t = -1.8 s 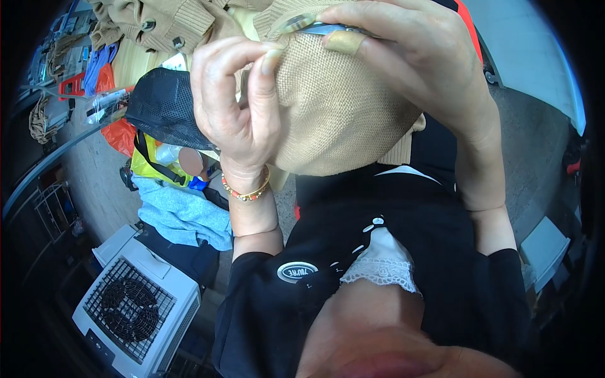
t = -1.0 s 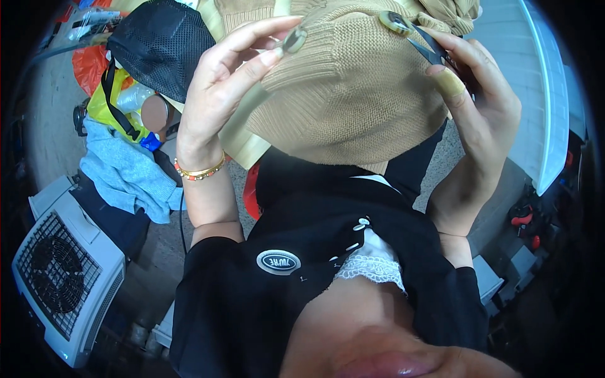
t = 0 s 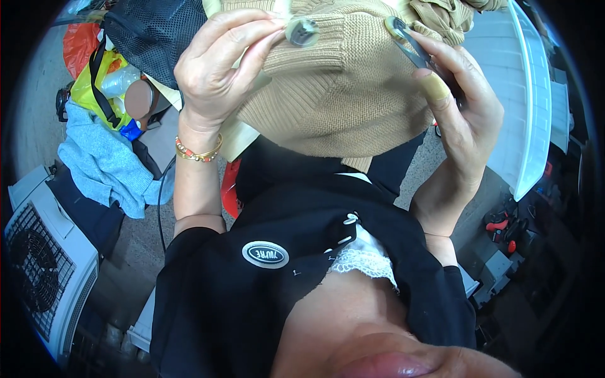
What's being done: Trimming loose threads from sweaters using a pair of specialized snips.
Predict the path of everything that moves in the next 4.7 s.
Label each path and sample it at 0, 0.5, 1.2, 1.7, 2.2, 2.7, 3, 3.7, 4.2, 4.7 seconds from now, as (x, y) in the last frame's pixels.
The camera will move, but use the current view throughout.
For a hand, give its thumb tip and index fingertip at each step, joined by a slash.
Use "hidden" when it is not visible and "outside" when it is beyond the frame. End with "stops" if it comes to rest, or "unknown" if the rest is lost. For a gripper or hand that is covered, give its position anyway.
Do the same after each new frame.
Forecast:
tan knit cardigan with buttons: (340, 80) (333, 82) (336, 97) (337, 101) (332, 93) (332, 90) (336, 92) (359, 80) (357, 81) (352, 84)
metal thread snips: (425, 60) (399, 65) (361, 72) (343, 72) (354, 33) (350, 15) (353, 11) (450, 58) (454, 84) (420, 132)
left hand: (270, 33)/(277, 21) (257, 36)/(258, 24) (283, 4)/outside (287, 1)/outside outside outside outside (237, 18)/outside (279, 11)/outside (266, 35)/(282, 33)
right hand: (411, 78)/(414, 38) (389, 89)/(383, 41) (358, 101)/(360, 45) (347, 96)/(347, 44) (358, 56)/(371, 16) (354, 35)/outside (347, 37)/(377, 15) (416, 50)/(425, 20) (433, 86)/(438, 71) (414, 130)/(423, 119)

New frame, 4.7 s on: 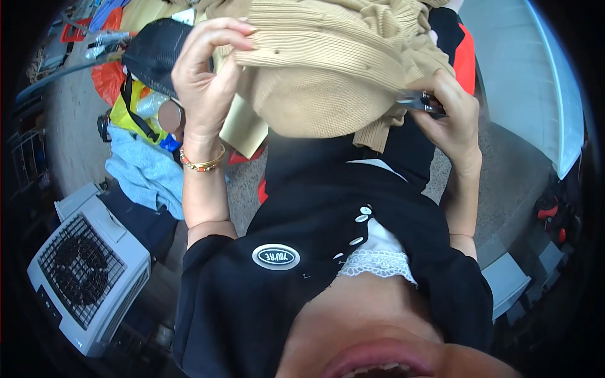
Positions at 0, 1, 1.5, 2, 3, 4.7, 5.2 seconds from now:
tan knit cardigan with buttons: (326, 66) (308, 85) (307, 80) (312, 77) (313, 75) (341, 76) (302, 69)
metal thread snips: (423, 102) (334, 57) (330, 46) (329, 42) (341, 31) (452, 76) (429, 79)
left hand: (239, 46)/(246, 42) (244, 48)/(261, 36) (248, 38)/(258, 19) (248, 37)/(253, 19) (228, 26)/(234, 15) (285, 45)/(293, 20) (199, 7)/outside
right hand: (417, 102)/(420, 86) (337, 77)/(324, 33) (339, 73)/(336, 24) (343, 60)/(344, 23) (346, 50)/(345, 12) (411, 59)/(419, 27) (405, 91)/(419, 52)

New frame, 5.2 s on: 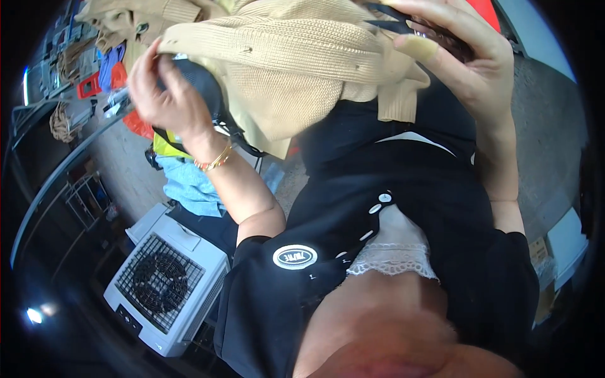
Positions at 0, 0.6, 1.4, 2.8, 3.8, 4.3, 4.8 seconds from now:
tan knit cardigan with buttons: (293, 61) (301, 77) (306, 83) (274, 30) (281, 36) (283, 37) (291, 18)
metal thread snips: (416, 27) (305, 47) (295, 46) (379, 24) (275, 10) (270, 13) (337, 30)
left hand: (164, 54)/(161, 42) (274, 63)/(231, 41) (293, 59)/(243, 35) (191, 48)/(185, 47) (267, 42)/(244, 36) (273, 43)/(249, 34) (250, 44)/(232, 34)
right hand: (393, 54)/outside (330, 56)/(294, 21) (333, 41)/(315, 37) (385, 48)/(356, 4) (298, 14)/outside (297, 17)/outside outside

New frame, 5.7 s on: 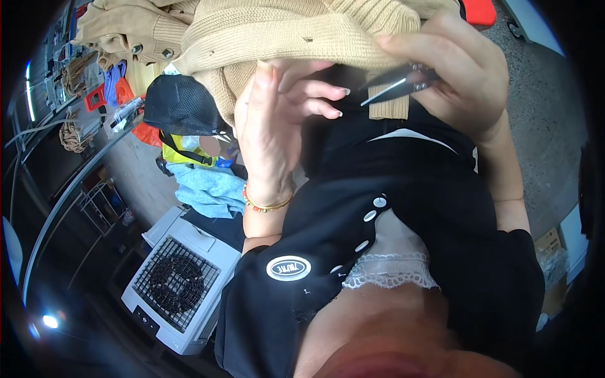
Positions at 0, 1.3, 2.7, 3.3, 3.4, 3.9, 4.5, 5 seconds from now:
tan knit cardigan with buttons: (284, 38) (278, 43) (305, 33) outside (313, 8) (299, 49) (285, 70) (254, 93)
metal thread snips: (402, 83) (353, 50) (401, 23) outside outside outside (373, 3) (294, 72)
left hand: (256, 71)/(299, 58) (292, 67)/(313, 65) (303, 76)/(311, 54) (249, 56)/(251, 21) (210, 68)/(216, 37) (179, 106)/(199, 103) (225, 125)/(223, 106) (206, 116)/(216, 108)
right hand: (404, 64)/(380, 37) (375, 55)/(363, 22) (377, 28)/(361, 31) outside outside outside (350, 22)/(339, 10) (294, 60)/(249, 67)

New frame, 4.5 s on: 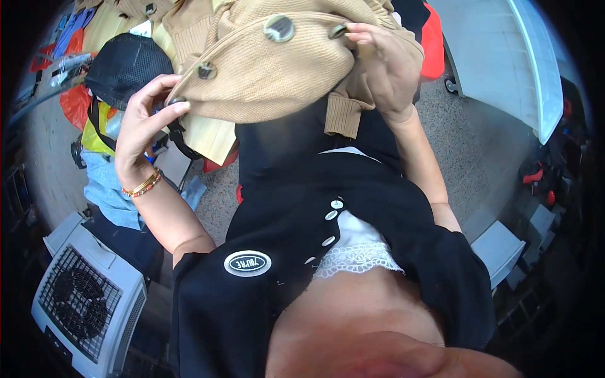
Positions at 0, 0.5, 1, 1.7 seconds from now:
tan knit cardigan with buttons: (279, 61) (246, 70) (185, 93) (328, 38)
metal thread snips: (398, 38) (325, 58) (209, 121) (428, 28)
left hand: (182, 103)/(184, 83) (164, 87)/(174, 83) (137, 113)/(156, 79) (306, 71)/(319, 24)
right hand: (360, 44)/(357, 31) (320, 50)/(286, 35) (218, 104)/(198, 100) (416, 19)/(410, 21)

